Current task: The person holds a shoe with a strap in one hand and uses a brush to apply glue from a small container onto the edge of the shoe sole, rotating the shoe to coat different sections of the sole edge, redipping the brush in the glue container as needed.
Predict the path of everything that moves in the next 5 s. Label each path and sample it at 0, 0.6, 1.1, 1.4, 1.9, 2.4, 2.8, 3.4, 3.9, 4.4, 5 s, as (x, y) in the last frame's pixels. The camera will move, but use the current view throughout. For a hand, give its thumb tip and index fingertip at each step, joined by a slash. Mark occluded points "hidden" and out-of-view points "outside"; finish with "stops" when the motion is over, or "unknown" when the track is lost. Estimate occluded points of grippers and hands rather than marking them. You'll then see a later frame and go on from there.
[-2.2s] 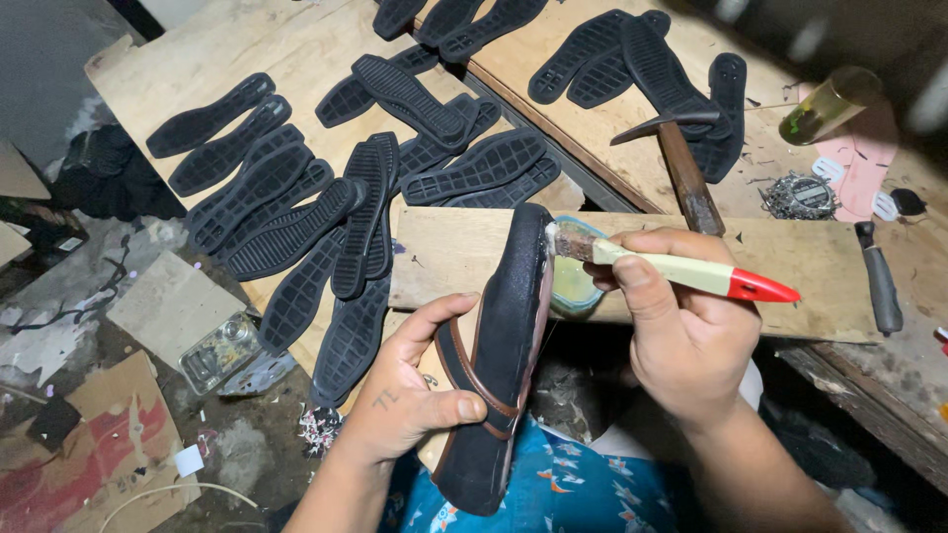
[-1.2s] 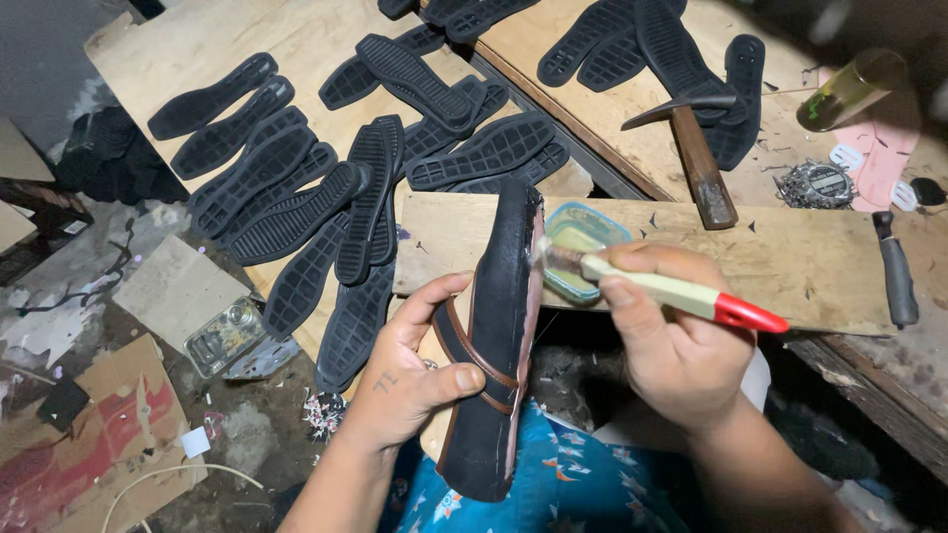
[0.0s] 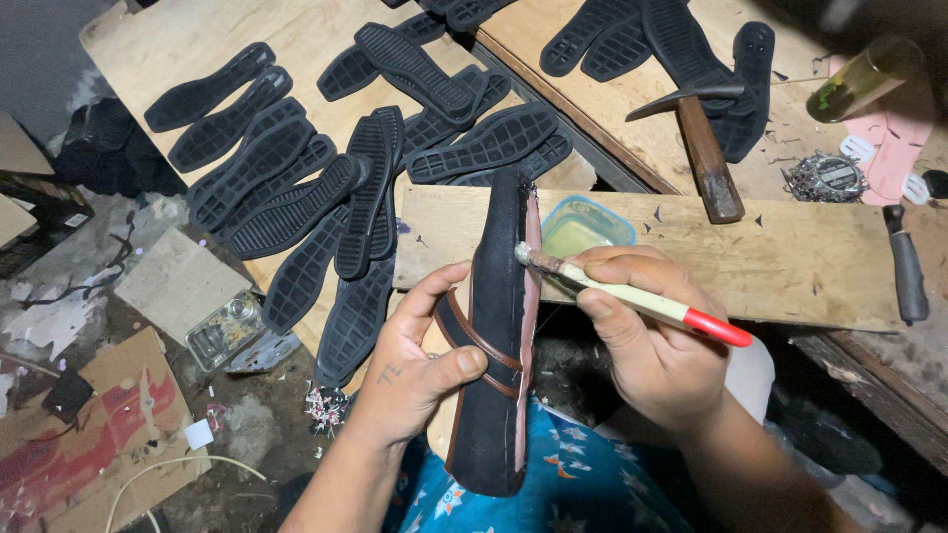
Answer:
black shoe with brown strap on a wooden last: (490, 332) (490, 331) (489, 334) (491, 336) (489, 332) (493, 335) (493, 333) (477, 335) (458, 331) (477, 325) (505, 338)
cream-handled glue brush with red tip: (633, 296) (617, 320) (627, 346) (619, 340) (614, 362) (618, 349) (618, 361) (650, 270) (624, 221) (603, 292) (628, 372)
left hand: (484, 355)/(470, 270) (474, 336)/(470, 267) (470, 328)/(472, 268) (472, 332)/(474, 269) (470, 324)/(471, 266) (478, 331)/(479, 272) (474, 327)/(476, 268) (439, 323)/(466, 292) (392, 350)/(449, 309) (436, 349)/(449, 291) (466, 356)/(484, 298)
right hand: (593, 300)/(602, 270) (573, 321)/(580, 293) (582, 346)/(593, 321) (578, 339)/(588, 314) (576, 362)/(582, 335) (580, 345)/(589, 321) (580, 362)/(588, 335) (619, 278)/(624, 263) (607, 231)/(612, 217) (589, 307)/(585, 296) (592, 377)/(599, 350)

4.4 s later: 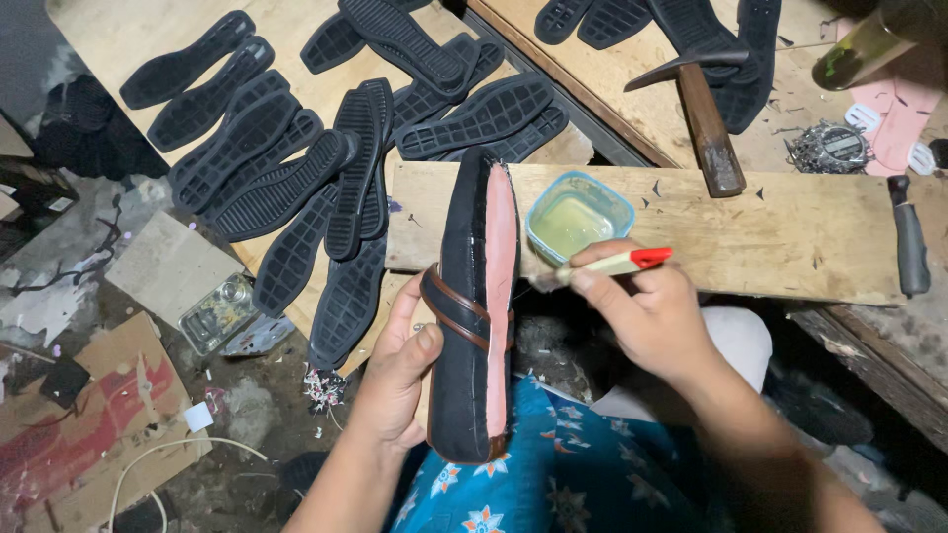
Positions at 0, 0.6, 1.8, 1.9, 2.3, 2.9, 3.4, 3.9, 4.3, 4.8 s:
black shoe with brown strap on a wooden last: (471, 305) (500, 318) (497, 321) (497, 320) (494, 317) (494, 317) (489, 311) (487, 308) (490, 307) (482, 297)
cream-handled glue brush with red tip: (600, 269) (625, 351) (636, 342) (634, 345) (621, 374) (617, 367) (644, 382) (631, 388) (614, 400) (619, 438)
left hand: (429, 331)/(442, 271) (460, 337)/(478, 277) (468, 335)/(475, 279) (468, 330)/(475, 279) (464, 324)/(472, 282) (462, 321)/(474, 284) (459, 317)/(463, 277) (466, 323)/(458, 268) (461, 315)/(462, 270) (455, 314)/(448, 261)
right hand: (585, 285)/(581, 274) (588, 355)/(595, 329) (592, 344)/(594, 321) (593, 347)/(591, 322) (579, 378)/(584, 348) (580, 369)/(582, 339) (592, 388)/(591, 362) (581, 384)/(593, 354) (569, 393)/(578, 360) (566, 422)/(580, 397)

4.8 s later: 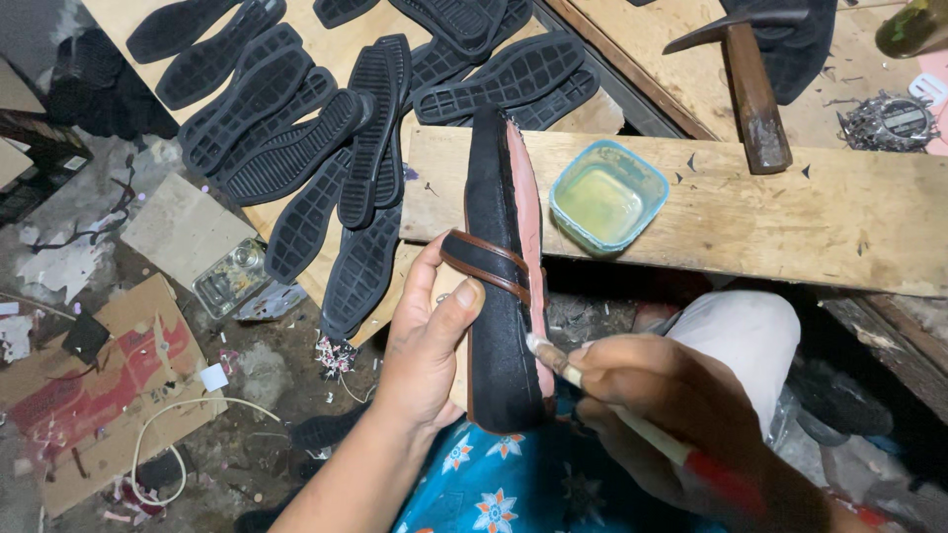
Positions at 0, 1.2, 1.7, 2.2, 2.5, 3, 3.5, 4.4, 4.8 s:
black shoe with brown strap on a wooden last: (501, 272) (495, 261) (489, 255) (495, 291) (464, 289) (448, 270) (433, 253) (474, 241) (475, 241)
cream-handled glue brush with red tip: (640, 425) (631, 416) (635, 430) (642, 253) (643, 185) (676, 174) (699, 231) (641, 360) (657, 307)
left hand: (472, 290)/(465, 234) (464, 273)/(462, 225) (457, 263)/(457, 225) (450, 292)/(491, 260) (412, 289)/(462, 276) (345, 327)/(384, 258) (428, 318)/(367, 250) (491, 324)/(428, 291) (496, 338)/(447, 303)
right hand: (584, 405)/(602, 382) (577, 404)/(592, 370) (580, 425)/(596, 390) (611, 257)/(613, 247) (621, 194)/(634, 181) (650, 180)/(658, 169) (683, 233)/(670, 232) (589, 348)/(587, 318) (605, 310)/(616, 273)

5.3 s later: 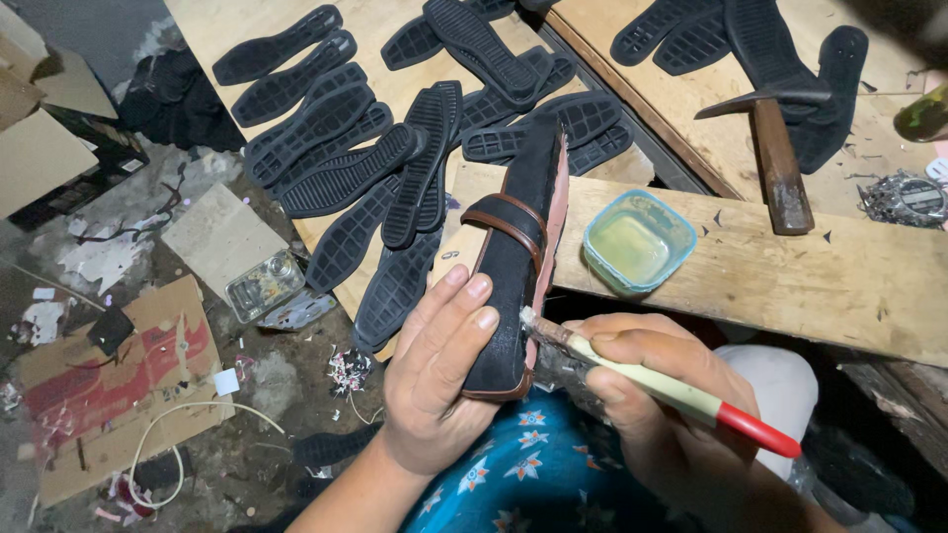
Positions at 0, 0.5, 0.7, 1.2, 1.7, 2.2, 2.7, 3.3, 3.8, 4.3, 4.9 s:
black shoe with brown strap on a wooden last: (511, 261) (504, 258) (506, 262) (502, 262) (504, 271) (499, 276) (487, 313) (479, 340) (484, 344) stops
cream-handled glue brush with red tip: (659, 385) (660, 430) (645, 388) (643, 424) (638, 382) (637, 409) (647, 376) (644, 376) (637, 378) stops
left hand: (532, 351)/(489, 312) (524, 351)/(483, 298) (526, 341)/(486, 297) (525, 343)/(480, 287) (524, 343)/(478, 285) (515, 353)/(469, 277) (522, 366)/(460, 281) (516, 394)/(460, 291) (518, 396)/(478, 291) (521, 393)/(487, 294) (522, 386)/(495, 297)
right hand: (607, 376)/(610, 341) (601, 410)/(608, 376) (596, 377)/(608, 344) (581, 405)/(597, 364) (588, 372)/(598, 340) (585, 395)/(590, 362) (594, 379)/(592, 344) (590, 377)/(592, 347) (584, 382)/(584, 350) (584, 371)/(584, 343) (583, 372)/(585, 343)

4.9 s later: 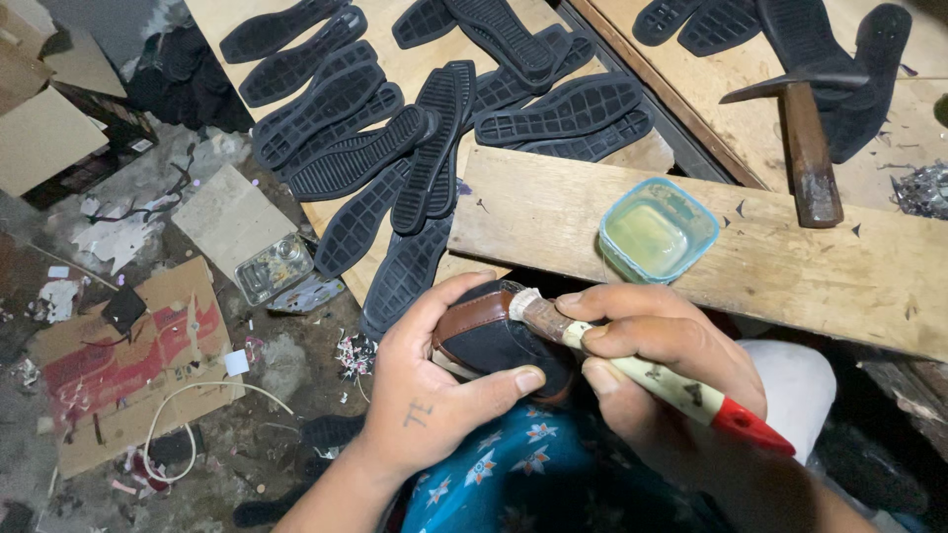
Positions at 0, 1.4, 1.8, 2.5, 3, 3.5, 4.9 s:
black shoe with brown strap on a wooden last: (501, 338) (507, 337) (508, 338) (508, 341) (507, 342) (489, 327) (519, 329)
cream-handled glue brush with red tip: (652, 375) (639, 364) (639, 368) (645, 372) (648, 373) (686, 219) (716, 356)
left hand: (532, 379)/(506, 288) (531, 370)/(511, 281) (527, 365)/(508, 281) (524, 357)/(509, 283) (512, 351)/(505, 287) (401, 261)/(447, 244) (494, 347)/(509, 243)
right hand: (597, 367)/(600, 338) (591, 355)/(591, 329) (590, 366)/(589, 337) (596, 368)/(594, 344) (604, 374)/(600, 352) (664, 232)/(674, 220) (665, 337)/(693, 311)

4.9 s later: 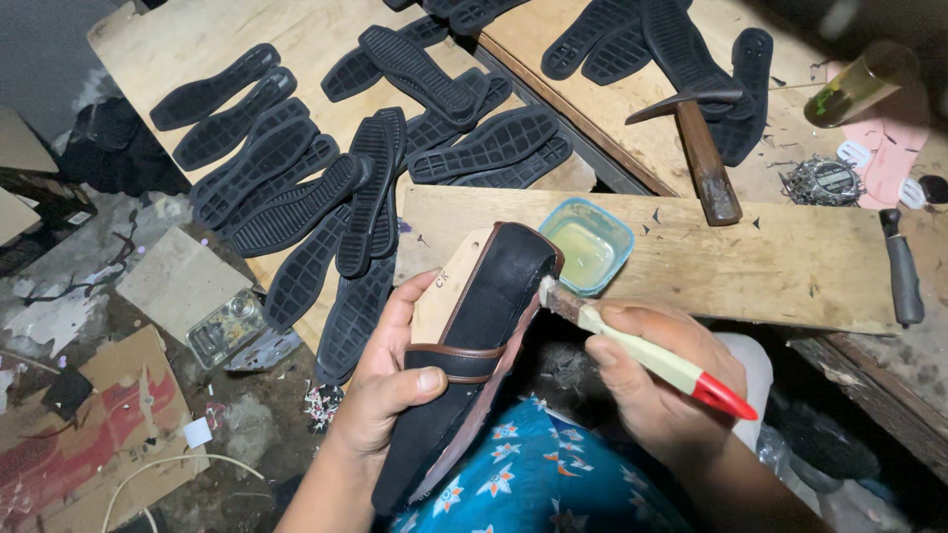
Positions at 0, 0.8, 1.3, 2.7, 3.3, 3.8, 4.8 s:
black shoe with brown strap on a wooden last: (464, 355) (460, 358) (456, 362) (453, 360) (462, 346) (458, 274) (459, 261)
cream-handled glue brush with red tip: (647, 354) (642, 355) (616, 355) (579, 392) (580, 362) (549, 435) (568, 357)
left hand: (436, 376)/(449, 274) (445, 391)/(434, 280) (440, 379)/(442, 282) (435, 365)/(435, 278) (429, 319)/(450, 268) (420, 236)/(475, 211) (418, 225)/(455, 210)
right hand: (601, 343)/(620, 315) (588, 345)/(613, 315) (570, 349)/(589, 318) (535, 394)/(546, 353) (545, 365)/(549, 341) (507, 433)/(513, 404) (553, 378)/(535, 346)

